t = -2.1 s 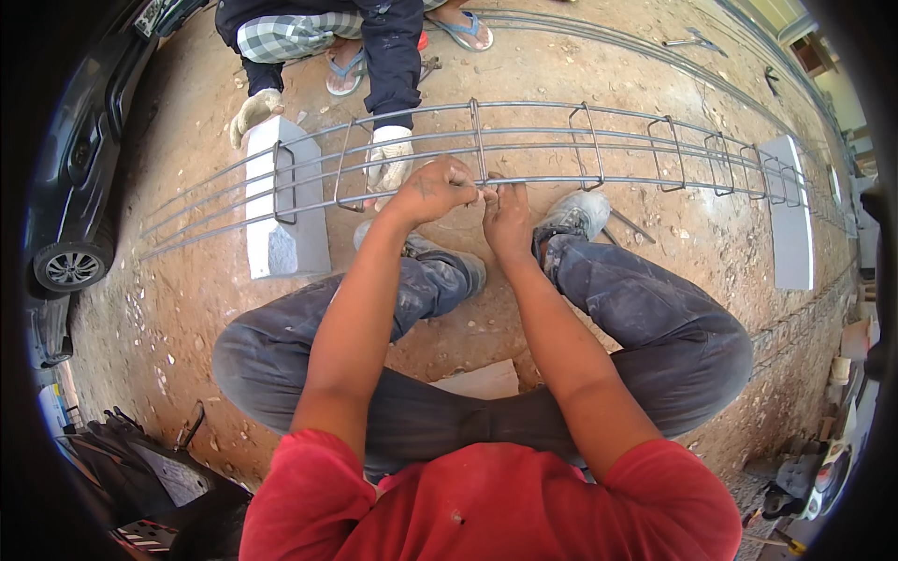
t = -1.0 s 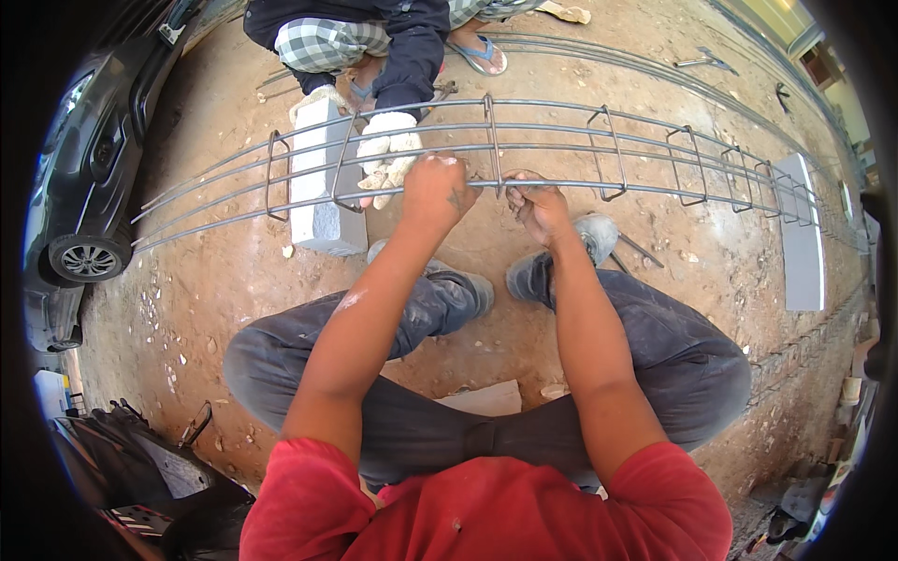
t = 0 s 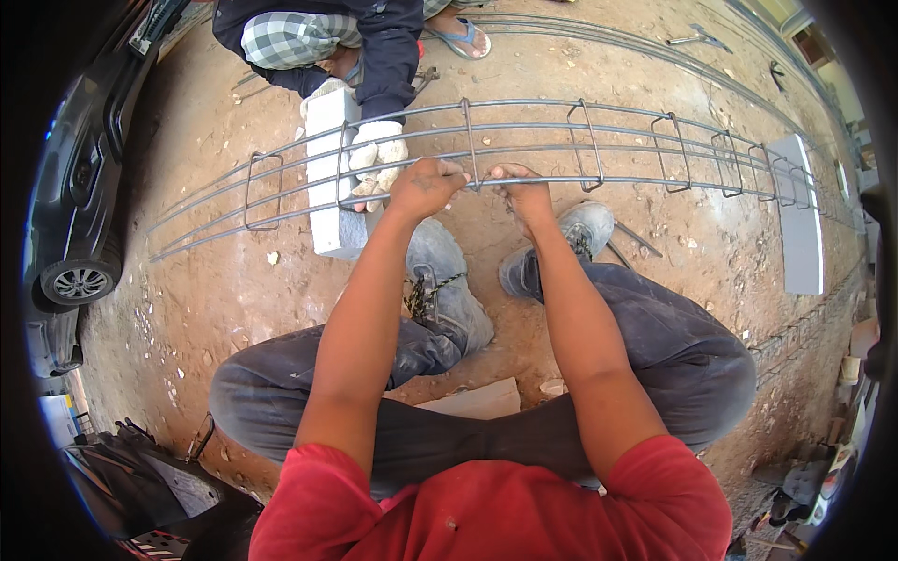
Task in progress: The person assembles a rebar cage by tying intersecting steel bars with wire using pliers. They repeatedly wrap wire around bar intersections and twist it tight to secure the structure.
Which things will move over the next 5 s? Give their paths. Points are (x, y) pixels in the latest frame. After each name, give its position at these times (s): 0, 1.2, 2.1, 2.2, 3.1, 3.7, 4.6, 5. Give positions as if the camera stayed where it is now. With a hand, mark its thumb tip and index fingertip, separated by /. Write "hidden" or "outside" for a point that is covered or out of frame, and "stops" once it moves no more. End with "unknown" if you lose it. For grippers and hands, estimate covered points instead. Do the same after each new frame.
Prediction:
long steel tying pliers: (626, 238) (626, 238) (626, 238) (626, 238) (626, 238) (616, 233) (610, 254) (519, 282)
short tie wire: (480, 185) (482, 191) (487, 198) (489, 199) (485, 219) (501, 199) stops
left hand: (467, 178)/(463, 183) (469, 196)/(466, 177) (486, 220)/(479, 204) (486, 217)/(479, 203) (491, 208)/(492, 200) (470, 96)/(469, 108) (571, 262)/(551, 223) (518, 235)/(531, 227)
right hand: (490, 169)/(490, 173) (487, 190)/(484, 194) (484, 197)/(493, 195) (490, 197)/(499, 198) (468, 234)/(473, 221) (621, 243)/(628, 238) (651, 284)/(650, 289) (549, 302)/(540, 286)

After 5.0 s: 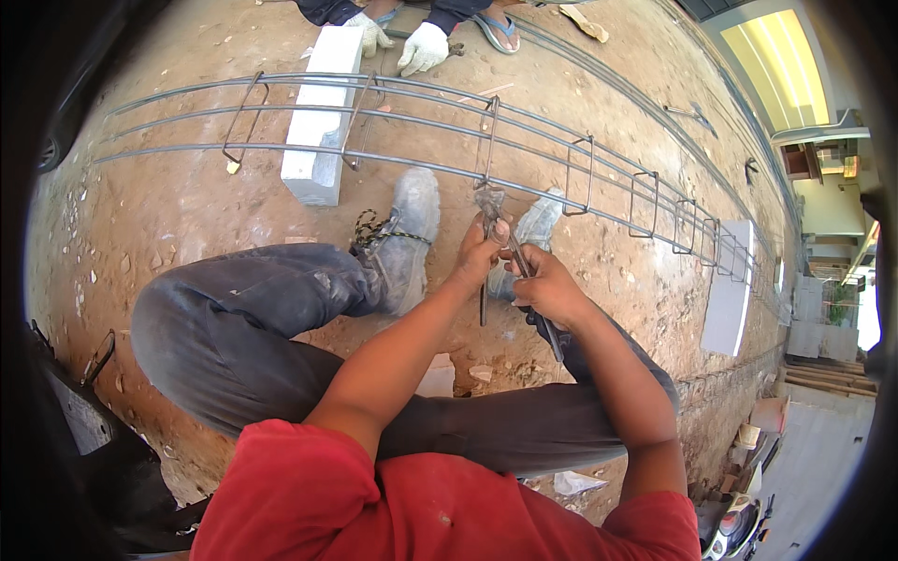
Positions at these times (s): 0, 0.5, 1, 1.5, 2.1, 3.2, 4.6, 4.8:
long steel tying pliers: (505, 259) (509, 253) (519, 257) (487, 258) (528, 251) (539, 258) (594, 196) (598, 186)
left hand: (502, 221)/(507, 219) (511, 198)/(511, 217) (521, 202)/(517, 224) (499, 225)/(511, 226) (545, 222)/(535, 229) (536, 218)/(544, 230) (556, 158)/(564, 166) (555, 154)/(567, 163)
right hand: (514, 288)/(508, 272) (518, 260)/(508, 254) (528, 289)/(517, 285) (470, 302)/(474, 306) (532, 314)/(552, 296) (536, 303)/(548, 327) (644, 204)/(646, 191) (650, 181)/(647, 182)

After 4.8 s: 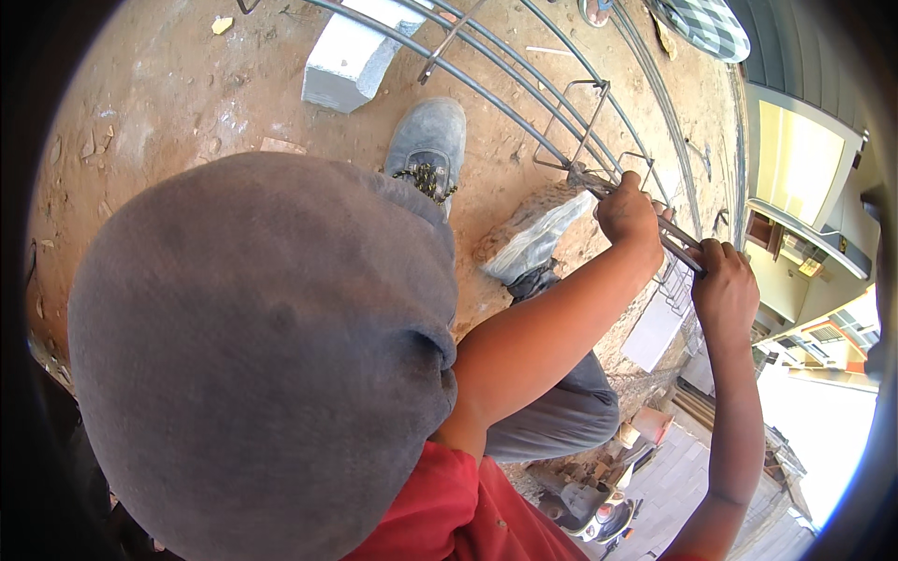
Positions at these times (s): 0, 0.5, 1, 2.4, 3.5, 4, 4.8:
long steel tying pliers: (645, 220) (647, 212) (642, 222) (636, 226) (639, 249) (632, 243) (643, 229)
left hand: (632, 176)/(634, 188) (639, 166)/(641, 182) (646, 176)/(644, 191) (646, 179)/(645, 212) (651, 198)/(639, 225) (646, 199)/(636, 225) (646, 176)/(641, 210)
right hand: (705, 258)/(701, 256) (711, 239)/(706, 224) (690, 272)/(700, 261) (668, 280)/(695, 305) (658, 313)/(693, 285) (652, 325)/(675, 285) (683, 292)/(712, 252)

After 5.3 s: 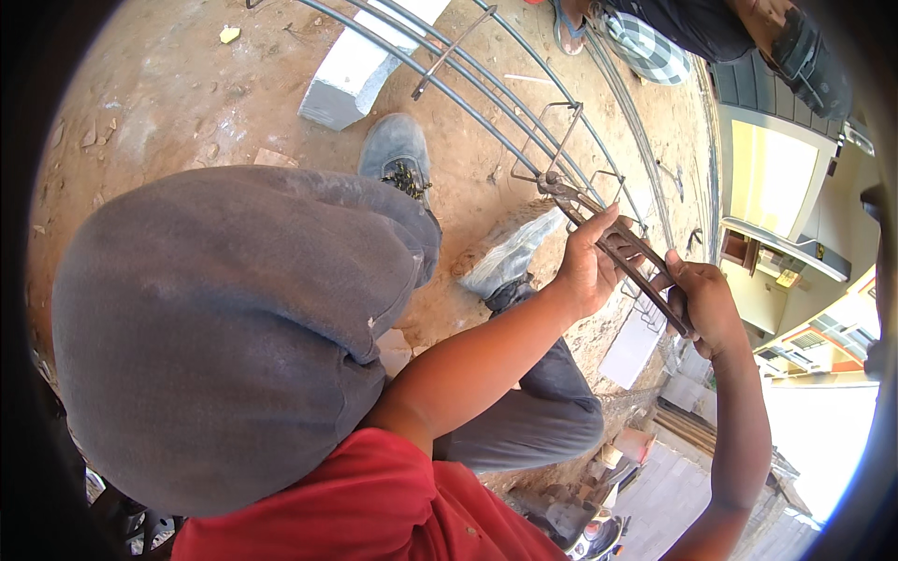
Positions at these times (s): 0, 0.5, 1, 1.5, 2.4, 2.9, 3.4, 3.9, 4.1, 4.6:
long steel tying pliers: (617, 252) (617, 252) (600, 246) (594, 291) (608, 392) (549, 266) (462, 250) (487, 244) (479, 233) (484, 230)
left hand: (606, 199)/(622, 222) (595, 183)/(625, 212) (630, 227)/(618, 242) (618, 308)/(586, 285) (628, 404)/(616, 398) (581, 296)/(556, 273) (493, 267)/(475, 245) (501, 265)/(488, 249) (494, 253)/(478, 244) (501, 245)/(484, 232)
right hand: (665, 249)/(654, 287) (661, 258)/(653, 299) (634, 303)/(647, 290) (606, 357)/(611, 331) (519, 445)/(532, 437) (633, 493)/(634, 485) (614, 356)/(614, 358) (588, 285)/(594, 285) (591, 286)/(598, 286) (599, 294)/(607, 303)

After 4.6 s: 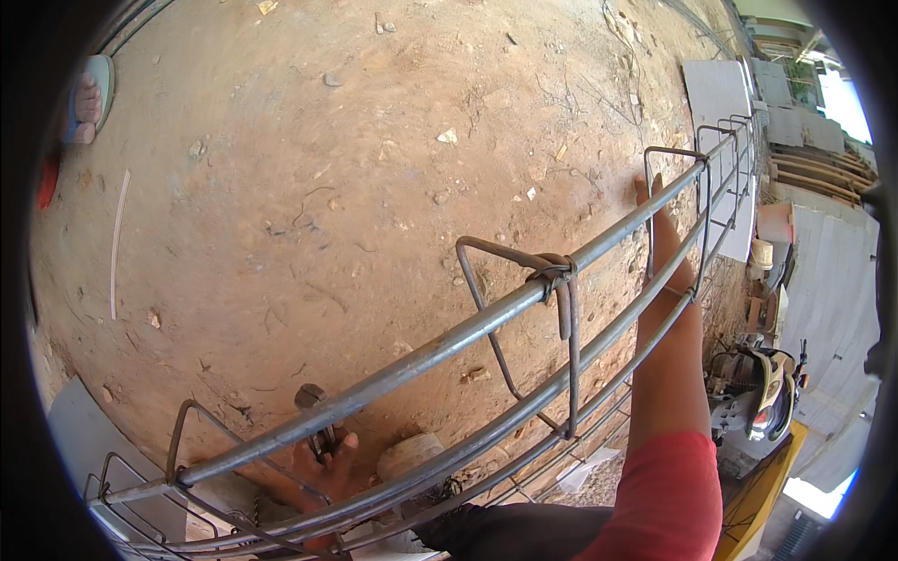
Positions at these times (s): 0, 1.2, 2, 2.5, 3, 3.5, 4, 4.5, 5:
long steel tying pliers: (320, 432) (288, 458) stops
long thin tie wire: hidden (540, 408) outside (630, 552) outside outside (192, 546) (176, 528) (172, 528)
left hand: (351, 435)/(328, 419) (333, 482)/(289, 452) (430, 541)/(411, 519) (428, 542)/(403, 520) unknown
right hand: (634, 175)/(656, 172) (573, 472)/(571, 452) unknown

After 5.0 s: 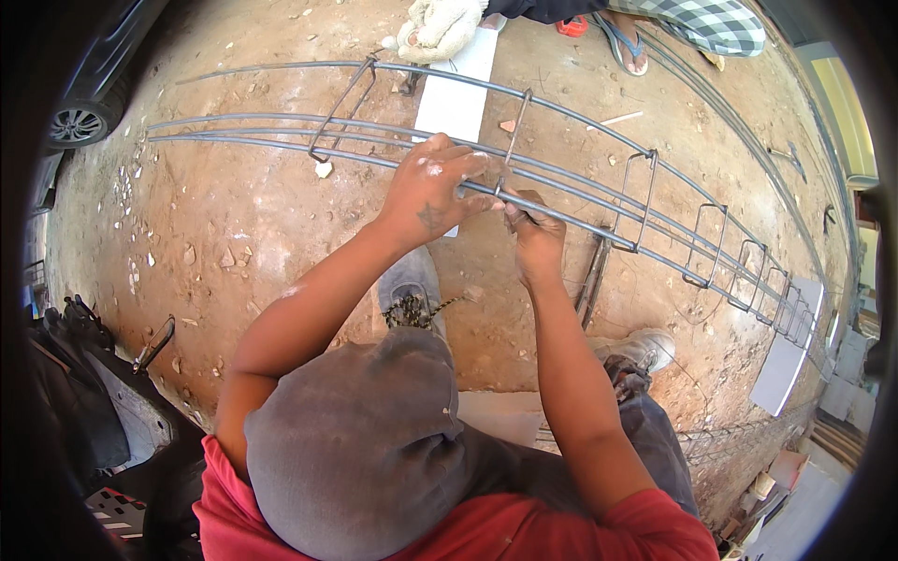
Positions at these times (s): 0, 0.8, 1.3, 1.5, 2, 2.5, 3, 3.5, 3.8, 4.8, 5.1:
long thin tie wire: (511, 210) (522, 204) (518, 215) (518, 200) (530, 205) (495, 213) (499, 217) (500, 209) (500, 209) (515, 202) (505, 201)
left hand: (486, 209)/(487, 168) (506, 199)/(503, 190) (504, 204)/(489, 189) (505, 207)/(498, 192) (500, 210)/(487, 193) (475, 237)/(464, 207) (486, 241)/(478, 177) (478, 228)/(496, 187) (471, 203)/(480, 171) (468, 197)/(467, 194) (472, 200)/(461, 196)
right hand: (504, 204)/(501, 189) (522, 208)/(528, 197) (514, 216)/(520, 202) (509, 205)/(527, 196) (533, 216)/(540, 204) (492, 218)/(519, 193) (491, 211)/(504, 191) (495, 209)/(512, 185) (496, 208)/(512, 183) (525, 203)/(521, 189) (518, 207)/(514, 188)

